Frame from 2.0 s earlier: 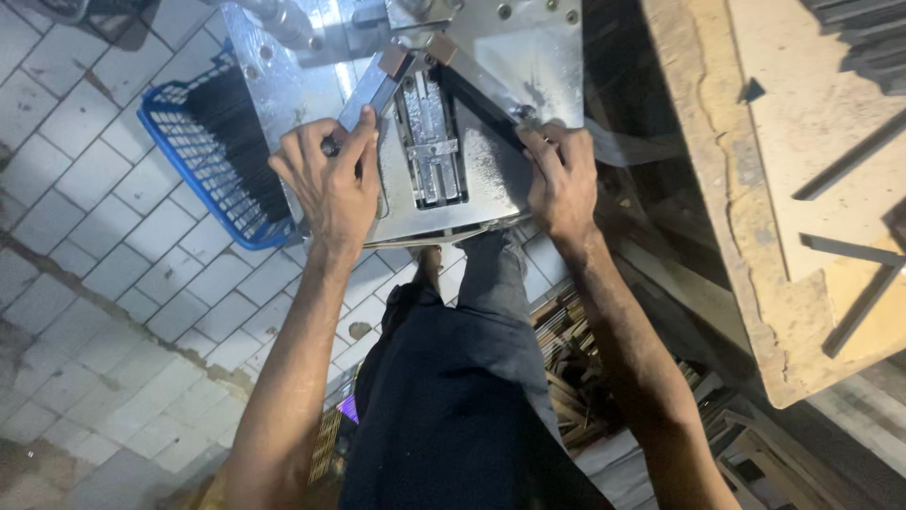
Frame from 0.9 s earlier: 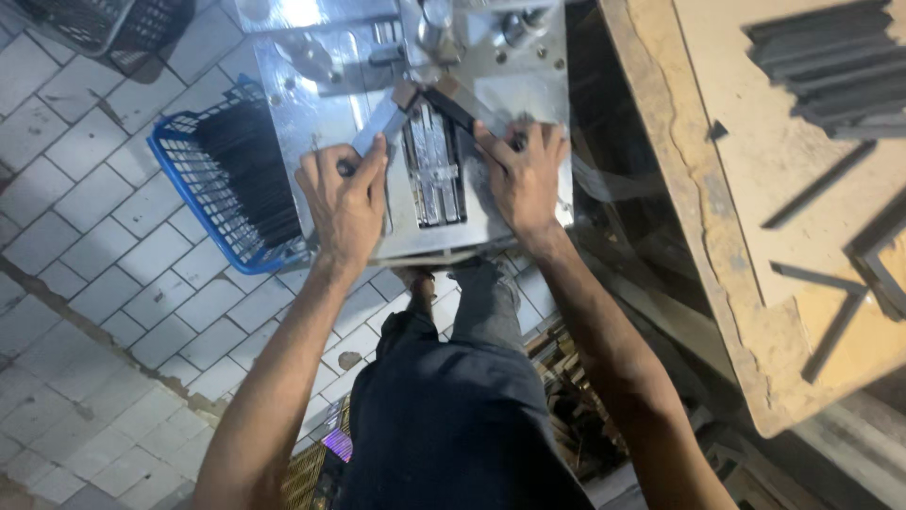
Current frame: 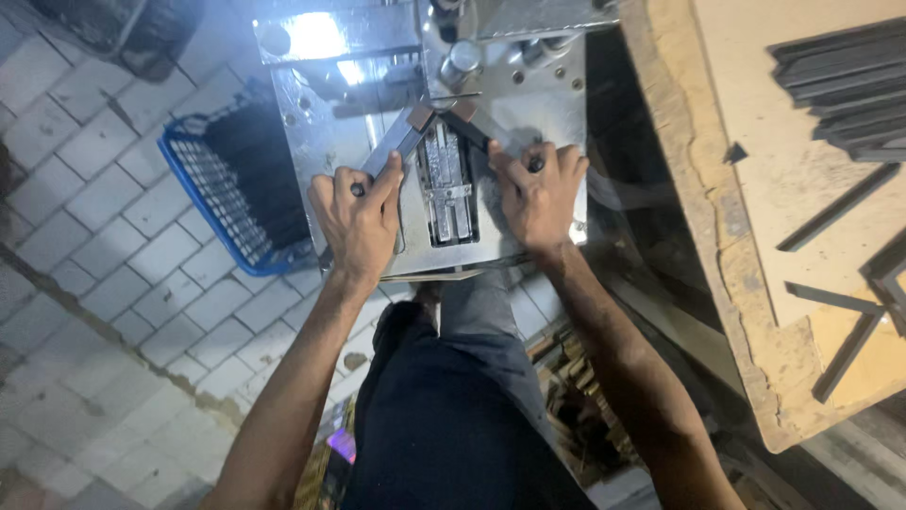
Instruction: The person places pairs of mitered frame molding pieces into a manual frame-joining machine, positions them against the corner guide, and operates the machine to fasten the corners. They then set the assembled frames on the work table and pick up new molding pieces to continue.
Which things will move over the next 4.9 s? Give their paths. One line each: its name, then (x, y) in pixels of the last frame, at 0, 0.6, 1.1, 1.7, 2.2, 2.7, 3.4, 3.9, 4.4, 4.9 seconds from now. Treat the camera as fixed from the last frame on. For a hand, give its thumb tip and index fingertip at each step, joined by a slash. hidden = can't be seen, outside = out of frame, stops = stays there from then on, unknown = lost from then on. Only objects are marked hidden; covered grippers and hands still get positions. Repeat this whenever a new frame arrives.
black mitered molding strip: (402, 153) (415, 153) (416, 217) stops
black mitered molding strip: (471, 136) (474, 132) (483, 222) stops
black mitered molding strip: (904, 146) (904, 146) (904, 146) (877, 155) (763, 174) (434, 373) (408, 214) (405, 143) (406, 150) (409, 140)
black mitered molding strip: (838, 207) (838, 207) (838, 207) (786, 264) (787, 291) (529, 245) (471, 194) (476, 127) (477, 139) (474, 131)
left hand: (397, 183)/(399, 161) (392, 168)/(389, 150) (382, 222)/(354, 194) (782, 182)/(815, 153) (703, 167)/(699, 145) (424, 331)/(429, 329) (378, 213)/(374, 191) (404, 174)/(400, 148) (403, 182)/(399, 159) (404, 170)/(399, 156)
right hand: (502, 170)/(491, 149) (491, 160)/(484, 142) (641, 174)/(662, 148) (764, 277)/(776, 258) (768, 303)/(781, 278) (565, 265)/(561, 240) (509, 215)/(508, 194) (506, 164)/(498, 142) (508, 178)/(497, 155) (503, 167)/(494, 143)

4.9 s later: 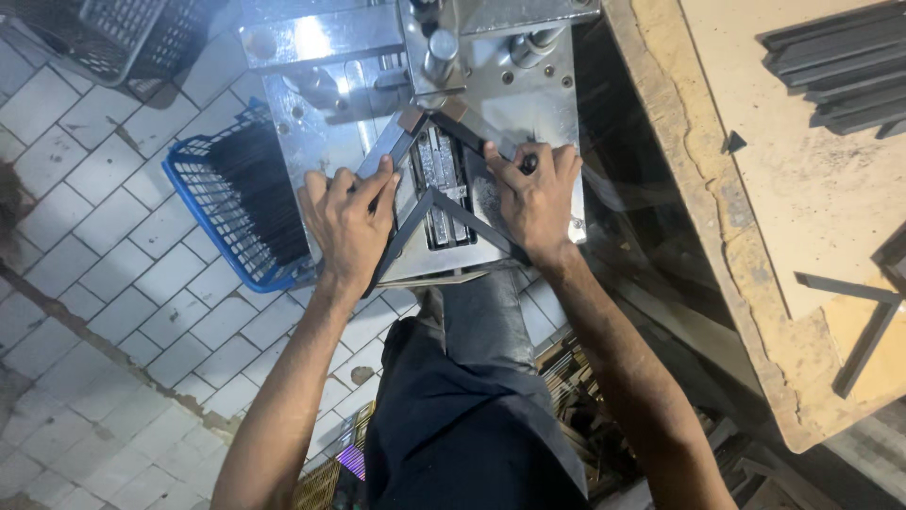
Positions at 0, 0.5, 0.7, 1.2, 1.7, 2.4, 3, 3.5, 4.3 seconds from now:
black mitered molding strip: (477, 227) (477, 227) (496, 274) hidden hidden hidden hidden hidden hidden
black mitered molding strip: (401, 150) (399, 152) (420, 185) hidden hidden hidden hidden hidden hidden
black mitered molding strip: (464, 137) (469, 136) (496, 186) hidden hidden hidden hidden hidden hidden
black rectangular picture frame: hidden hidden hidden (450, 198) (443, 207) (445, 210) (456, 254) (450, 201) (449, 208)
left hand: (398, 180)/(392, 167) (419, 191)/(415, 169) (444, 236)/(466, 221) (386, 189)/(378, 177) (395, 191)/(385, 169) (399, 191)/(391, 166) (379, 190)/(352, 158) (401, 196)/(393, 179) (408, 177)/(395, 153)
right hand: (496, 171)/(485, 148) (489, 170)/(492, 151) (484, 199)/(480, 178) (511, 179)/(503, 153) (494, 179)/(490, 149) (498, 181)/(489, 151) (438, 203)/(420, 178) (508, 179)/(515, 159) (508, 183)/(498, 158)

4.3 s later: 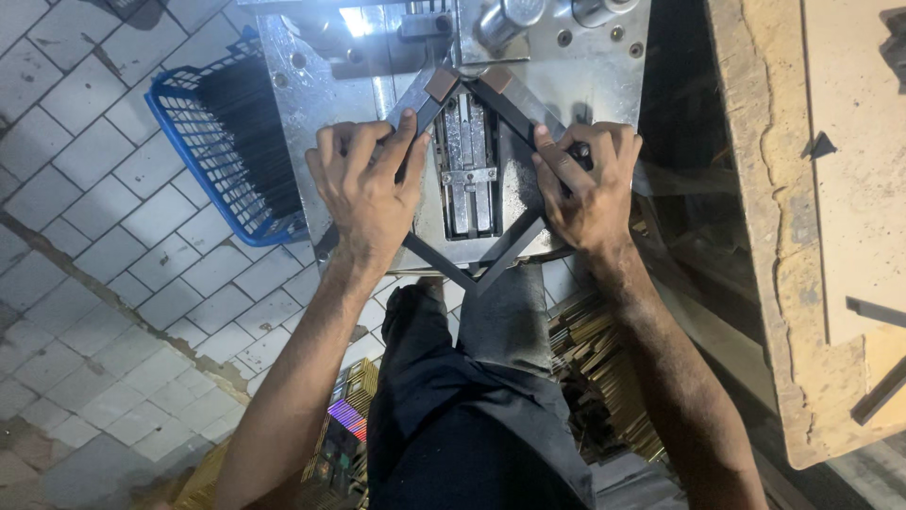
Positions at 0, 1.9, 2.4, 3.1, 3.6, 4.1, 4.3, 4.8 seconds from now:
black rectangular picture frame: (470, 184) (517, 271) outside (894, 258) outside outside outside outside
left hand: (426, 143)/(414, 113) (461, 257)/(437, 245) (875, 295)/(897, 246) (861, 223)/(860, 181) (848, 176)/(850, 149) (903, 164)/outside outside outside
right hand: (541, 160)/(535, 130) (599, 321)/(614, 281) outside outside (888, 277)/outside outside outside outside

